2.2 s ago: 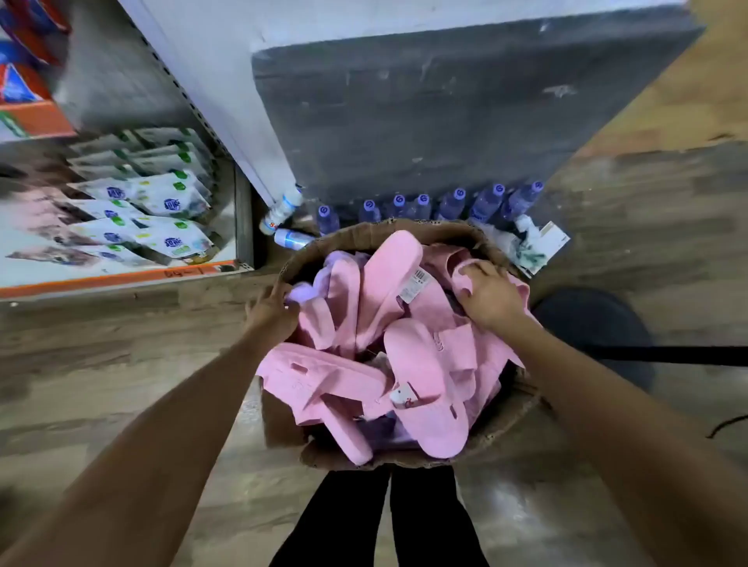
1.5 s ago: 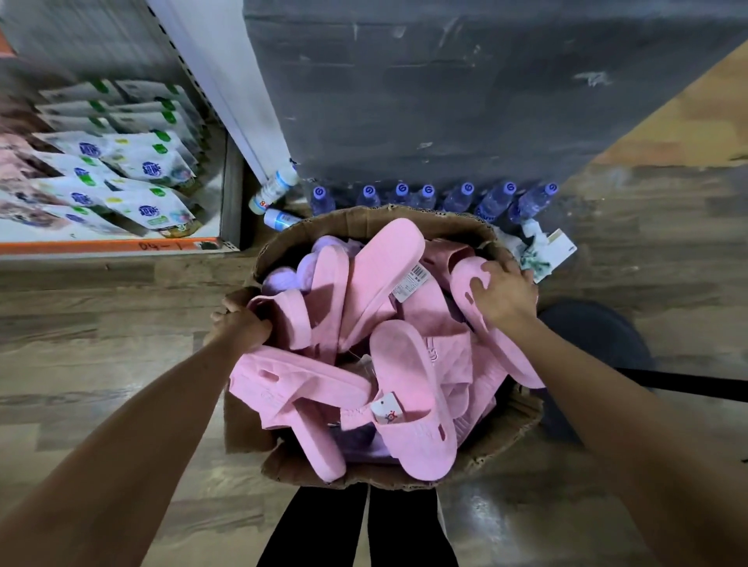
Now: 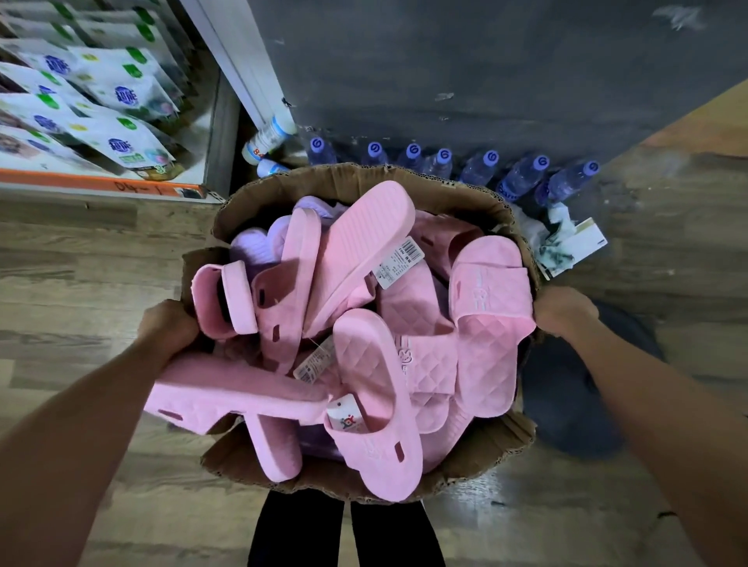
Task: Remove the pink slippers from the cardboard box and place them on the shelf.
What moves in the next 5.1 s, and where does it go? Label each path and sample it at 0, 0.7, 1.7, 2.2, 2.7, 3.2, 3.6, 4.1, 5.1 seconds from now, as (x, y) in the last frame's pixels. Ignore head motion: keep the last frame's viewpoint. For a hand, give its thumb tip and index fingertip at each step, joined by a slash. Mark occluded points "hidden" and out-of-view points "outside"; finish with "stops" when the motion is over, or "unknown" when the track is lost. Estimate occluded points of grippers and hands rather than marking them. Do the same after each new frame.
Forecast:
cardboard box: (362, 337) (359, 338) (363, 342) (340, 373) hidden hidden outside hidden hidden
left hand: (193, 319)/(181, 323) (195, 305)/(180, 314) (204, 308)/(182, 324) (145, 312)/(126, 327) unknown
right hand: (549, 307)/(546, 308) (534, 302)/(540, 316) (538, 314)/(545, 318) (587, 329)/(593, 330) outside unknown

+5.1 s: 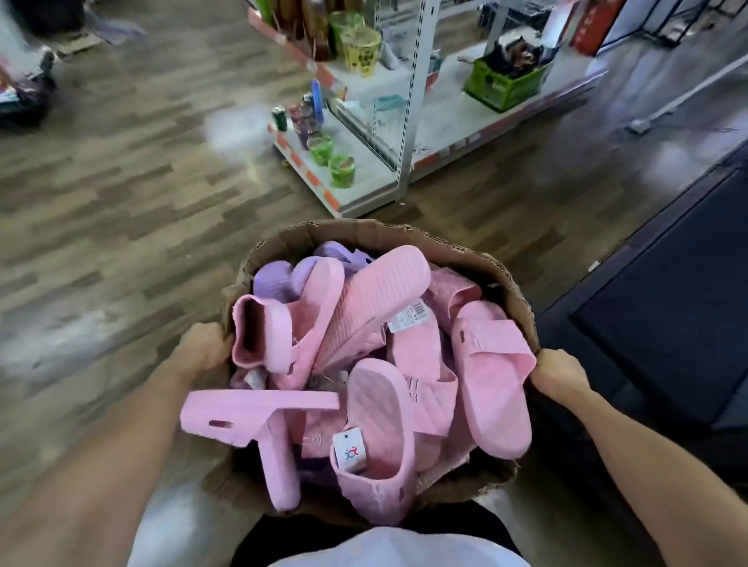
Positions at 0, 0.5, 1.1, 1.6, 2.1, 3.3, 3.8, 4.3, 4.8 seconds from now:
cardboard box: (376, 368) (409, 230) (456, 236) (478, 230) (480, 221) stops
pink slipper: (376, 442) (376, 442) (376, 442) (376, 442) (376, 442) (483, 230) (481, 204) (497, 162) (512, 155)
pink slipper: (255, 413) (255, 413) (255, 413) (255, 413) (255, 413) (426, 230) (438, 195) (453, 161) (446, 180)
left hand: (232, 335)/(221, 347) (329, 183)/(315, 198) (413, 179)/(403, 183) (436, 179)/(431, 183) (467, 180)/(459, 187) (423, 209)/(431, 193) (444, 152)/(440, 164) (458, 119)/(456, 127) (459, 141)/(448, 148)
right hand: (533, 364)/(533, 382) (521, 248)/(520, 249) (536, 288)/(527, 284) (541, 271)/(533, 270) (510, 224)/(507, 224) (468, 226)/(468, 235) (480, 199)/(480, 205) (496, 156)/(493, 161) (519, 145)/(514, 153)

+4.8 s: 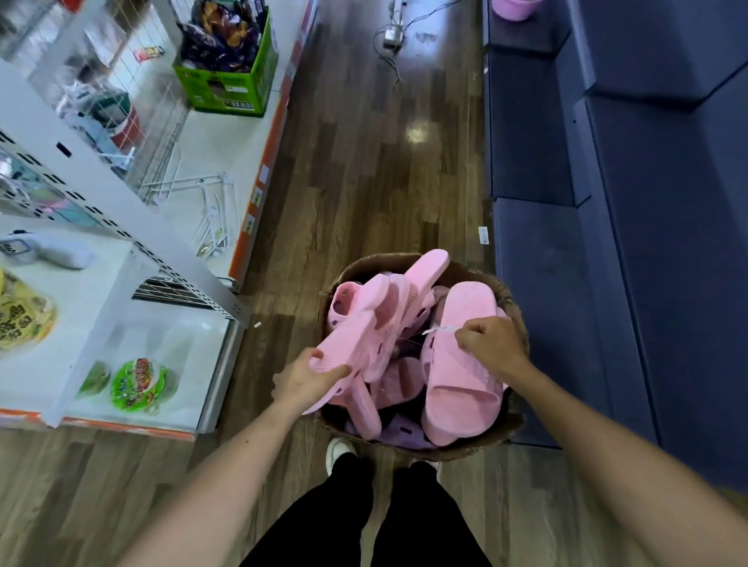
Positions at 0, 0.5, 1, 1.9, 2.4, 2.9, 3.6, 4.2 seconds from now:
pink slipper: (465, 357) (497, 357) (491, 365) (576, 392) (570, 350) (570, 374) (710, 357) outside
pink slipper: (388, 327) (388, 327) (388, 327) (467, 409) (513, 298) (688, 330) outside outside
pink slipper: (339, 357) (363, 360) (312, 360) stops
left hand: (350, 364)/(326, 355) (380, 367)/(350, 356) (382, 375)/(380, 350) (439, 383)/(433, 366) (480, 275)/(485, 230) (531, 351)/(513, 311) (497, 300)/(531, 306) outside
right hand: (459, 330)/(464, 351) (500, 328)/(494, 347) (496, 331)/(495, 349) (592, 361)/(607, 392) (553, 313)/(553, 325) (553, 354)/(527, 338) (672, 245)/(649, 245) outside

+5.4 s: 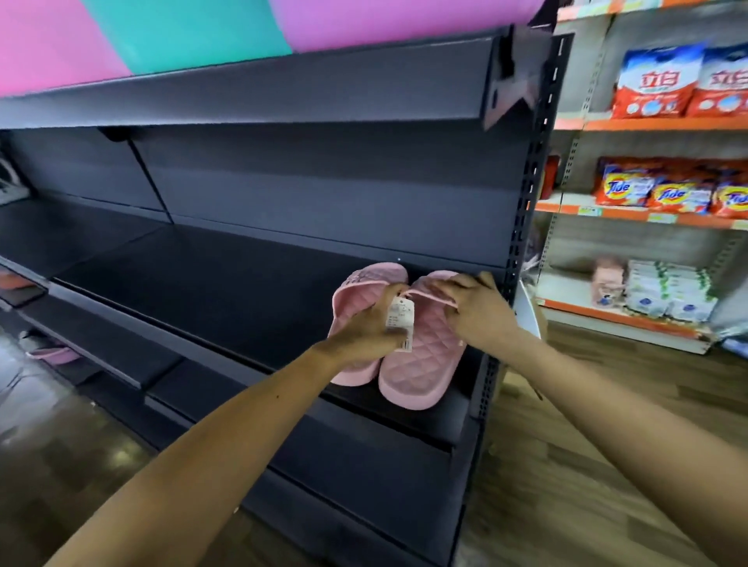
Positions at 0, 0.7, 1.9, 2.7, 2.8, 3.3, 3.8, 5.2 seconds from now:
pink slipper: (423, 345) (444, 335) hidden hidden hidden hidden hidden hidden
pink slipper: (360, 318) (377, 310) hidden hidden hidden hidden hidden hidden
left hand: (404, 334)/(408, 286) (425, 321)/(422, 270) outside outside outside outside outside outside
right hand: (442, 305)/(426, 279) (466, 302)/(454, 270) outside outside outside outside outside outside

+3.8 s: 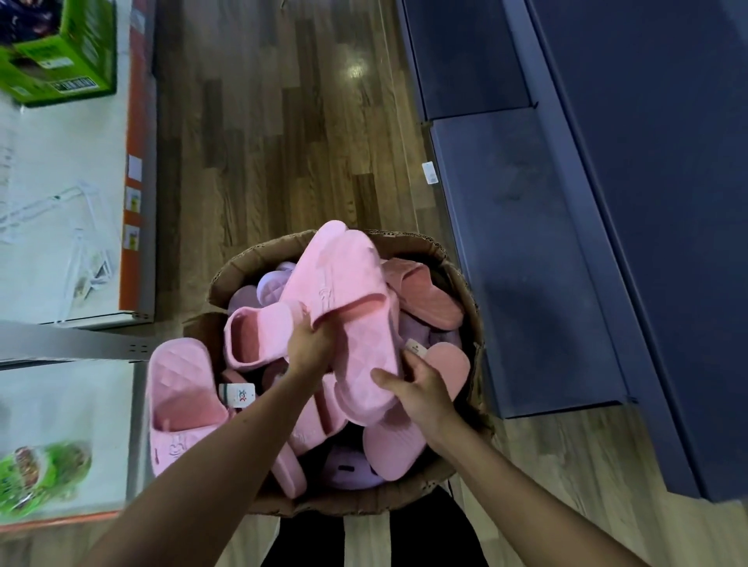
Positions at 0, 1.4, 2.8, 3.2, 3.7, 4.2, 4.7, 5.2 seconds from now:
pink slipper: (185, 403) (185, 403) (210, 368) (234, 324) (307, 266) (396, 280) (316, 212) hidden
pink slipper: (284, 465) (284, 465) (284, 465) (284, 465) (305, 372) (345, 360) (335, 394) (379, 280)
pink slipper: (356, 321) (282, 356) (52, 427) (70, 362) (108, 288) (216, 427) (205, 449) (205, 449)
pink slipper: hidden (421, 336) (433, 354) stops
left hand: (331, 305)/(329, 310) (256, 369)/(249, 343) outside outside (18, 261)/(14, 215) (183, 400)/(183, 361) (287, 511)/(294, 503) (310, 307)/(285, 295)
right hand: (372, 372)/(376, 355) (414, 345)/(412, 341) (193, 365)/(206, 368) (198, 343)/(208, 343) (272, 289)/(298, 267) (373, 333)/(399, 291) (225, 288)/(258, 208) unknown

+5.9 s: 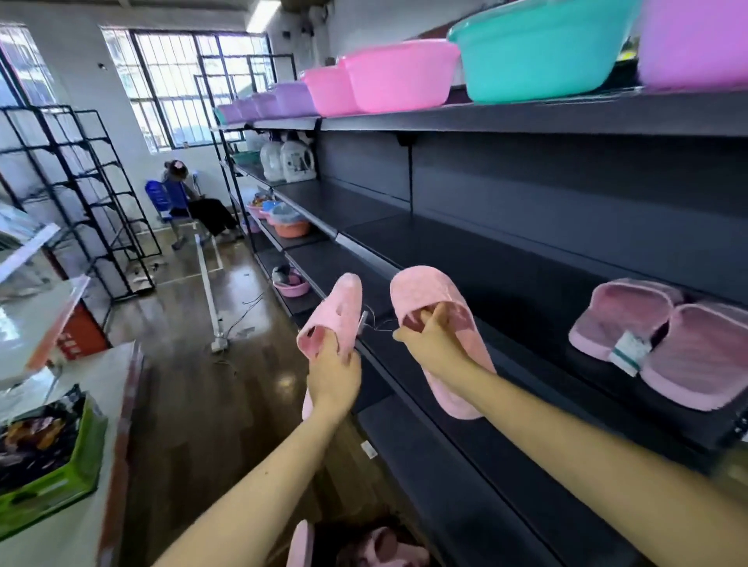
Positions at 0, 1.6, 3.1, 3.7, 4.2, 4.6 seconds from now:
pink slipper: (442, 337) (562, 290) hidden hidden hidden hidden
pink slipper: (331, 339) (524, 257) hidden hidden hidden hidden
pink slipper: (300, 546) (300, 546) (300, 546) (300, 546) outside outside
left hand: (345, 349)/(339, 335) (573, 288)/(553, 270) outside outside outside outside
right hand: (395, 328)/(445, 298) (586, 304)/(581, 281) outside outside outside outside

